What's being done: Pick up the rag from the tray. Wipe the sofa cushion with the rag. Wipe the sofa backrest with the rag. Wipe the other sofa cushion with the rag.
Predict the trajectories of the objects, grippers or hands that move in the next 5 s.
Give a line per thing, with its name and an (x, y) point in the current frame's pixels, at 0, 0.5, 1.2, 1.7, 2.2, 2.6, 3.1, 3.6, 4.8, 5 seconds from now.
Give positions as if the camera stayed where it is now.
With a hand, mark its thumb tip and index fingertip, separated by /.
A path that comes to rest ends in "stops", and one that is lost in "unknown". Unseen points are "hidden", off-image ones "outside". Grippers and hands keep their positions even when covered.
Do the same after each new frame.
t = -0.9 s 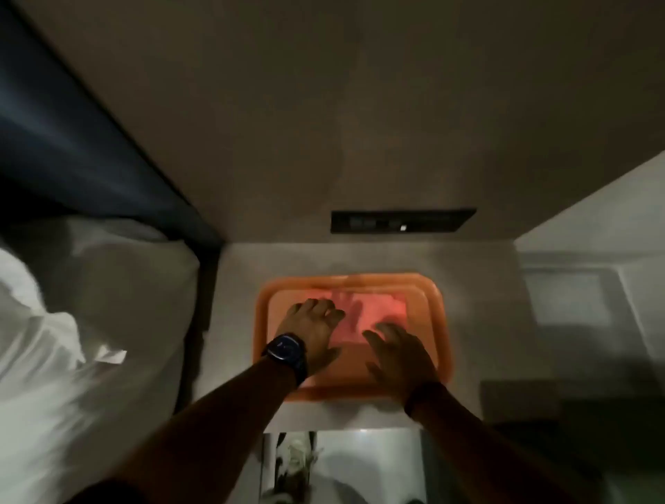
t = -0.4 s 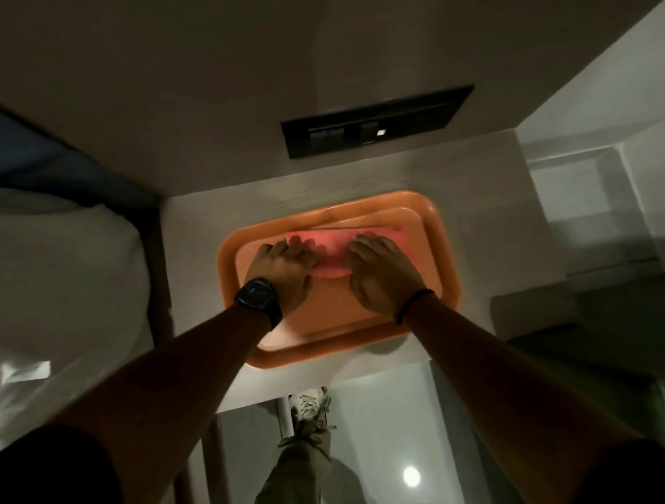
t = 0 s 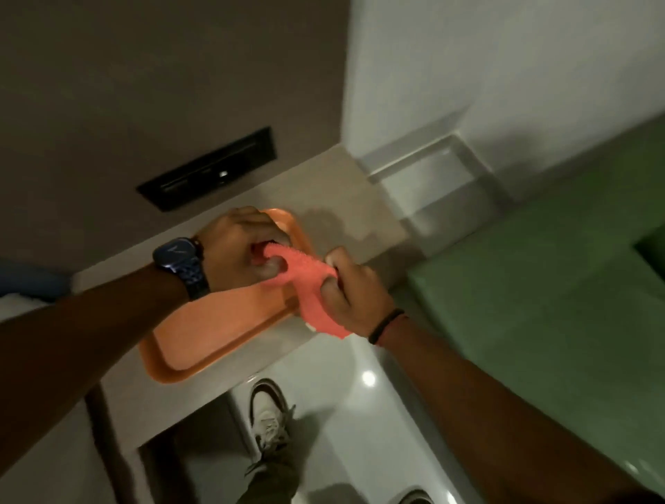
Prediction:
coral red rag: (309, 286) outside (648, 494) outside outside outside outside outside outside outside
left hand: (285, 262)/(286, 251) outside (588, 394)/(581, 350) (581, 392)/(577, 349) (611, 394)/(573, 351) outside outside outside outside outside
right hand: (323, 274)/(327, 267) outside (611, 470)/(614, 437) (639, 462)/outside outside outside outside outside outside outside

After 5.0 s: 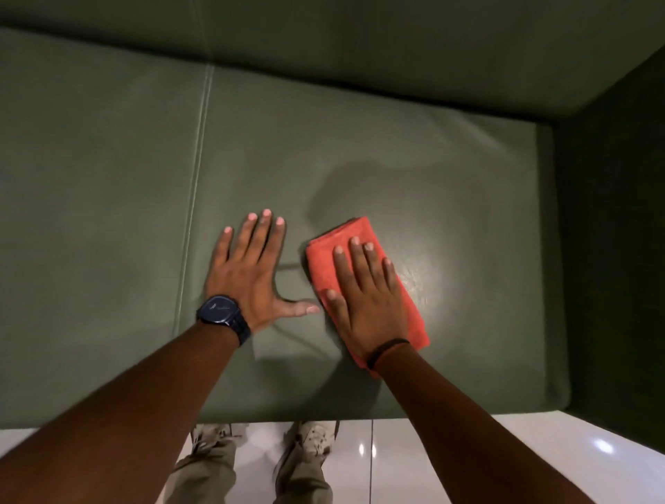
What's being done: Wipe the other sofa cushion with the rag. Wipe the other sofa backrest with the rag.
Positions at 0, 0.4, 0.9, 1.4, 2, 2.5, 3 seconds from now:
coral red rag: (364, 291) (354, 288) (370, 288) (557, 49) outside outside outside
left hand: (318, 307)/(277, 225) (311, 318)/(271, 227) (313, 320)/(275, 218) (380, 85)/outside outside (359, 6)/outside (120, 75)/outside
right hand: (334, 288)/(342, 247) (327, 293)/(323, 252) (341, 278)/(352, 242) (591, 35)/(595, 18) outside outside outside

